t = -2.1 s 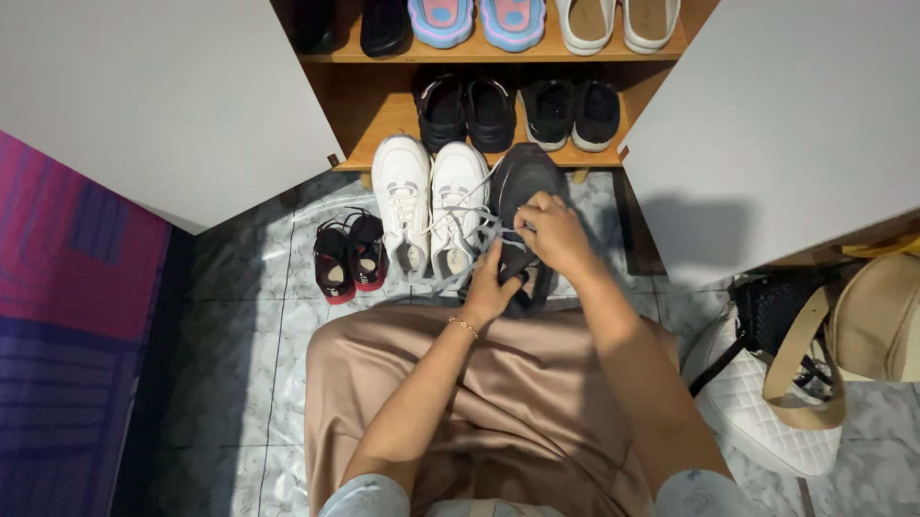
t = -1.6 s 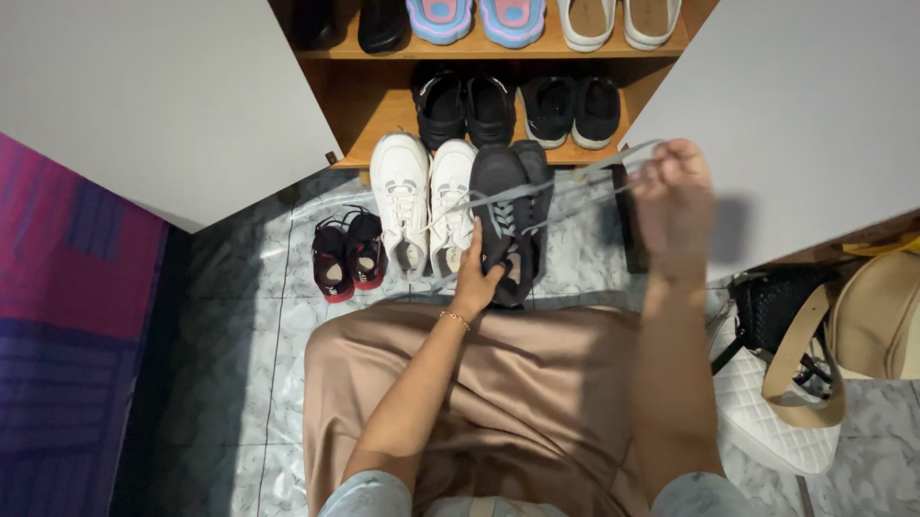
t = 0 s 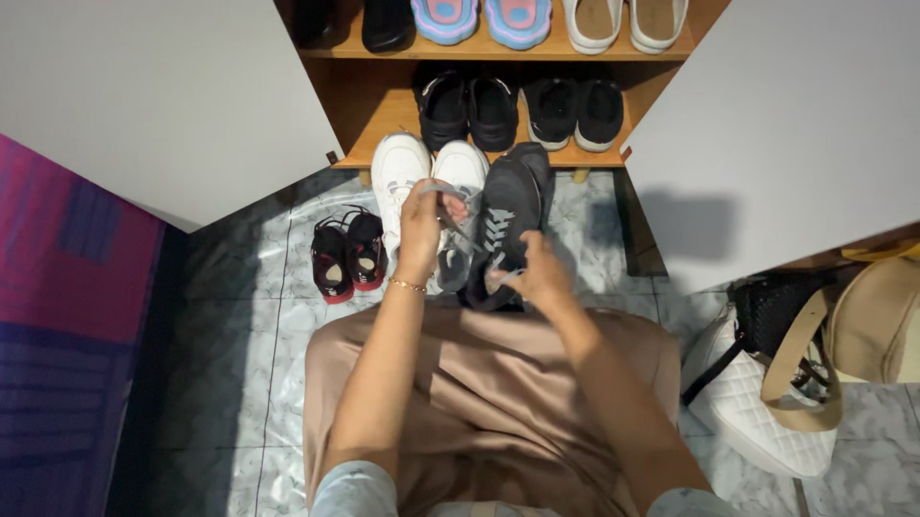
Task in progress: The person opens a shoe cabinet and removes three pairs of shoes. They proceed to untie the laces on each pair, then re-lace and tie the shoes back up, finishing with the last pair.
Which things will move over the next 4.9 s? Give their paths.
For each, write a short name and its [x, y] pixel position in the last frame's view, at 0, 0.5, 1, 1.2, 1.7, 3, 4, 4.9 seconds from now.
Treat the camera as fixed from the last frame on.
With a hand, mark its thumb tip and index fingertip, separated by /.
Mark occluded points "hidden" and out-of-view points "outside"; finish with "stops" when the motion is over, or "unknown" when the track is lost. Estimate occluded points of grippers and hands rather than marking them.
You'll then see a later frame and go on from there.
black sneaker with gray laces: [503, 230] [513, 209] [508, 209] [504, 207] [508, 213] [511, 211] stops
left hand: [431, 185]/[450, 191] [404, 194]/[420, 194] [421, 226]/[410, 200] [477, 234]/[475, 210] [488, 229]/[488, 238] [529, 225]/[538, 229] [511, 195]/[526, 205] [522, 230]/[521, 209]
right hand: [500, 275]/[528, 241] [529, 238]/[537, 224] [528, 247]/[544, 219] [570, 230]/[569, 219] [543, 241]/[540, 238] [553, 200]/[548, 189] [669, 206]/[677, 200] [548, 223]/[547, 210]

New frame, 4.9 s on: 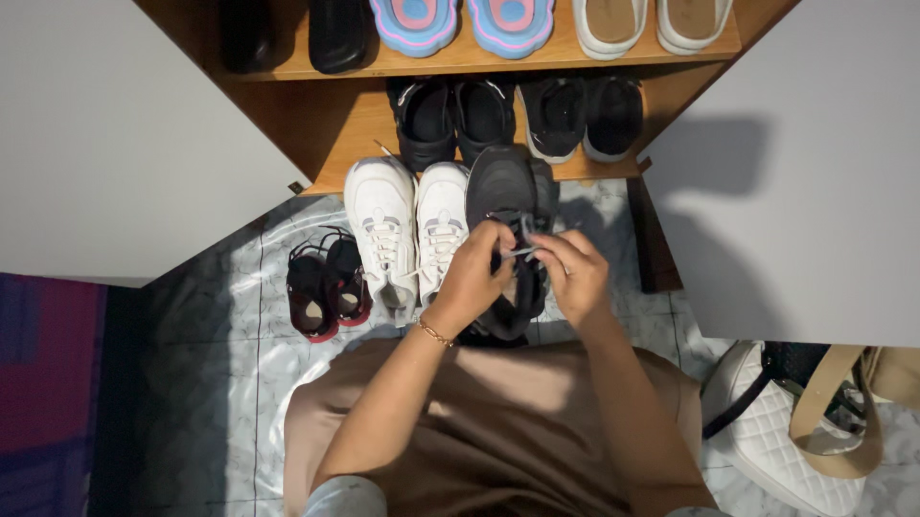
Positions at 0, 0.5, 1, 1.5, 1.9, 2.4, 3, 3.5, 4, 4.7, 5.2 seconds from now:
left hand: [509, 262]/[506, 240] [527, 274]/[521, 262] [468, 259]/[457, 261] [381, 250]/[367, 224] [499, 273]/[489, 266] [470, 274]/[456, 268] [462, 273]/[451, 266] [486, 242]/[494, 249] [521, 251]/[528, 242] [519, 250]/[522, 249] [517, 251]/[512, 247]
right hand: [537, 252]/[536, 239] [544, 254]/[532, 254] [558, 248]/[548, 246] [547, 262]/[543, 253] [538, 259]/[535, 256] [548, 252]/[550, 254] [541, 256]/[542, 256] [543, 262]/[542, 265] [550, 267]/[545, 263] [535, 252]/[538, 240] [525, 264]/[529, 254]

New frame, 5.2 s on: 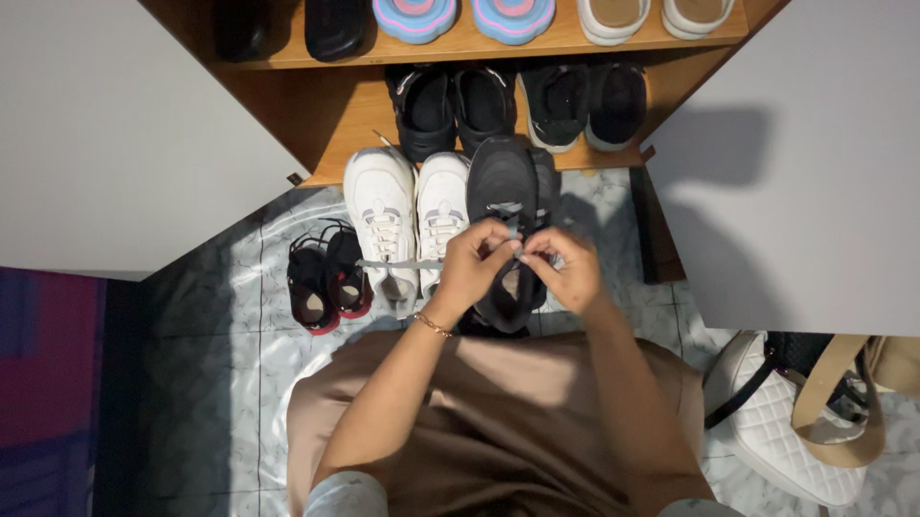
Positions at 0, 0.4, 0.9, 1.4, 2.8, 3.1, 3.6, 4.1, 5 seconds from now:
left hand: [516, 244]/[511, 240] [516, 257]/[513, 247] [507, 258]/[505, 246] [496, 260]/[491, 249] [466, 260]/[454, 256] [459, 252]/[455, 248] [353, 301]/[388, 312] [427, 276]/[416, 272] [501, 275]/[490, 265]
right hand: [524, 257]/[528, 247] [516, 249]/[528, 232] [525, 249]/[530, 241] [549, 231]/[557, 226] [544, 239]/[543, 233] [549, 234]/[546, 227] [559, 224]/[555, 217] [528, 251]/[528, 232] [516, 269]/[525, 262]

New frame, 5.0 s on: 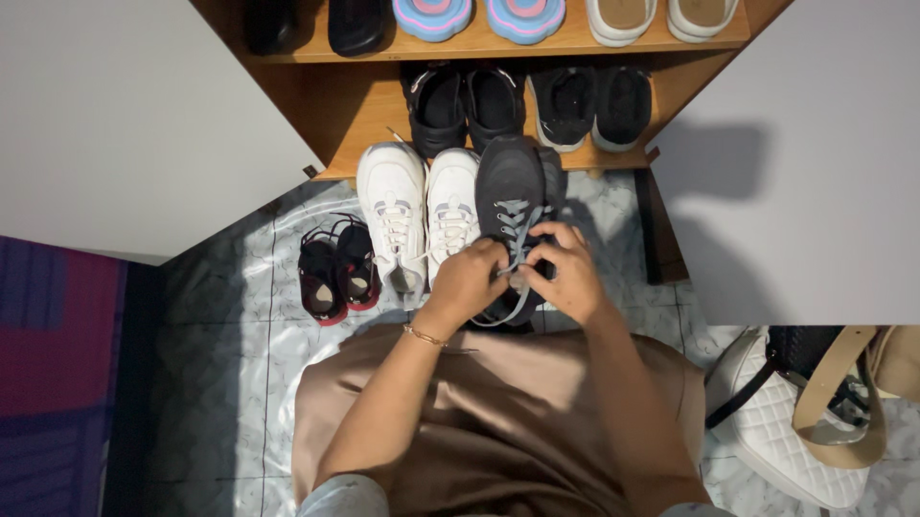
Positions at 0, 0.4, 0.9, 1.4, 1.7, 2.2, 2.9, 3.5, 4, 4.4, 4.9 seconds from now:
left hand: [509, 276]/[499, 266] [478, 239]/[481, 252] [549, 301]/[555, 287] [529, 240]/[517, 233] [522, 231]/[519, 230] [520, 229]/[525, 224] [539, 244]/[538, 235] [523, 238]/[519, 237] [521, 252]/[517, 241] [488, 257]/[485, 244] [505, 264]/[498, 245]
right hand: [525, 271]/[533, 264] [557, 255]/[554, 252] [565, 280]/[547, 265] [576, 267]/[566, 245] [597, 261]/[594, 267] [556, 233]/[551, 224] [546, 237]/[549, 229] [540, 240]/[538, 235] [539, 244]/[529, 242] [562, 229]/[559, 226] [553, 239]/[548, 230]

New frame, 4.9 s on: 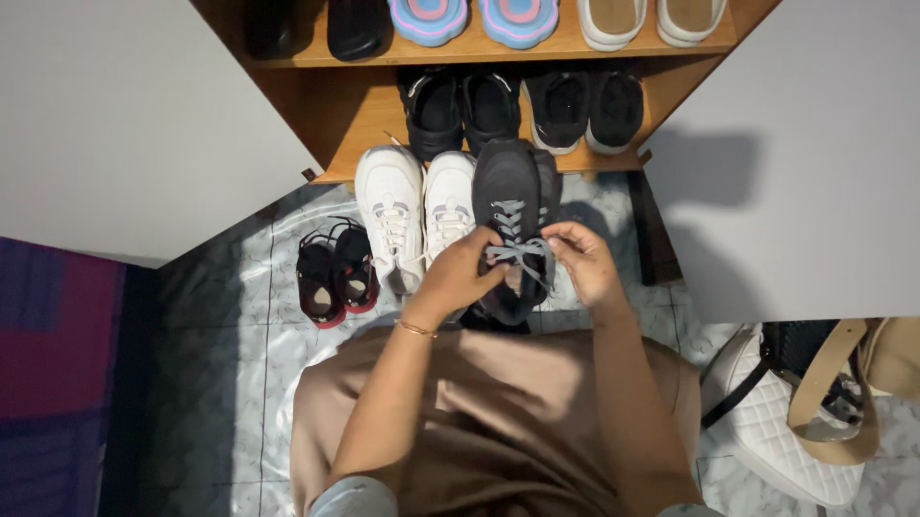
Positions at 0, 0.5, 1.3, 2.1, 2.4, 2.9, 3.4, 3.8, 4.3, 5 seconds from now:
left hand: [502, 267]/[495, 248] [492, 258]/[482, 260] [475, 252]/[468, 250] [482, 270]/[476, 260] [482, 270]/[471, 265] [485, 267]/[475, 251] [496, 269]/[491, 254] [489, 256]/[486, 256] [481, 251]/[475, 257] [482, 253]/[474, 259]
right hand: [549, 242]/[544, 233] [558, 235]/[555, 232] [563, 237]/[560, 233] [526, 245]/[529, 232] [549, 226]/[550, 221] [553, 235]/[554, 217] [539, 237]/[531, 226] [552, 232]/[550, 235] [555, 233]/[556, 239] [555, 225]/[561, 218]

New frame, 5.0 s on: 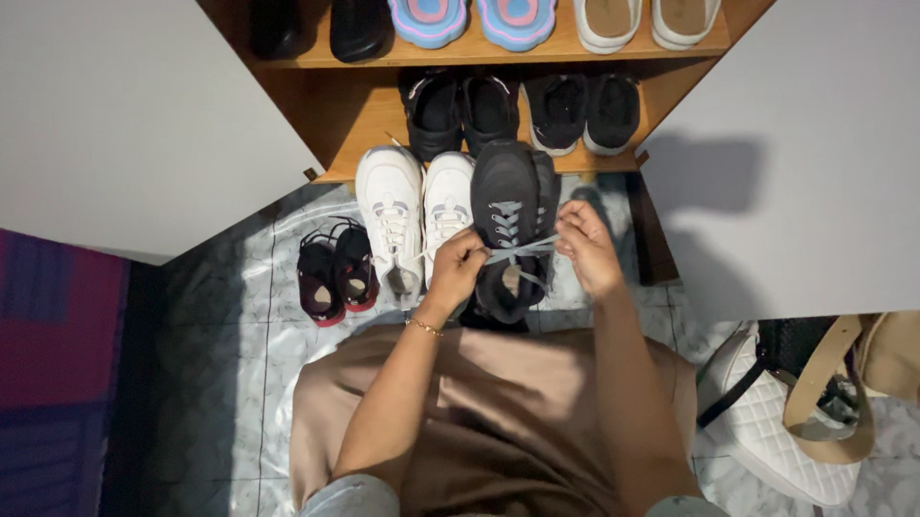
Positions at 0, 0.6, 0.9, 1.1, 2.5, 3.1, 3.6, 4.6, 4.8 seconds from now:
left hand: [485, 253]/[477, 258] [481, 235]/[474, 244] [479, 235]/[478, 236] [481, 237]/[480, 233] [481, 237]/[490, 238] [501, 245]/[501, 238] [490, 230]/[492, 227] [495, 248]/[507, 223] [499, 247]/[510, 227]
right hand: [558, 226]/[564, 219] [547, 246]/[552, 232] [525, 261]/[534, 255] [527, 266]/[534, 257] [547, 259]/[551, 238] [530, 270]/[532, 268] [511, 279]/[544, 228] [539, 254]/[543, 249] [537, 260]/[532, 255]

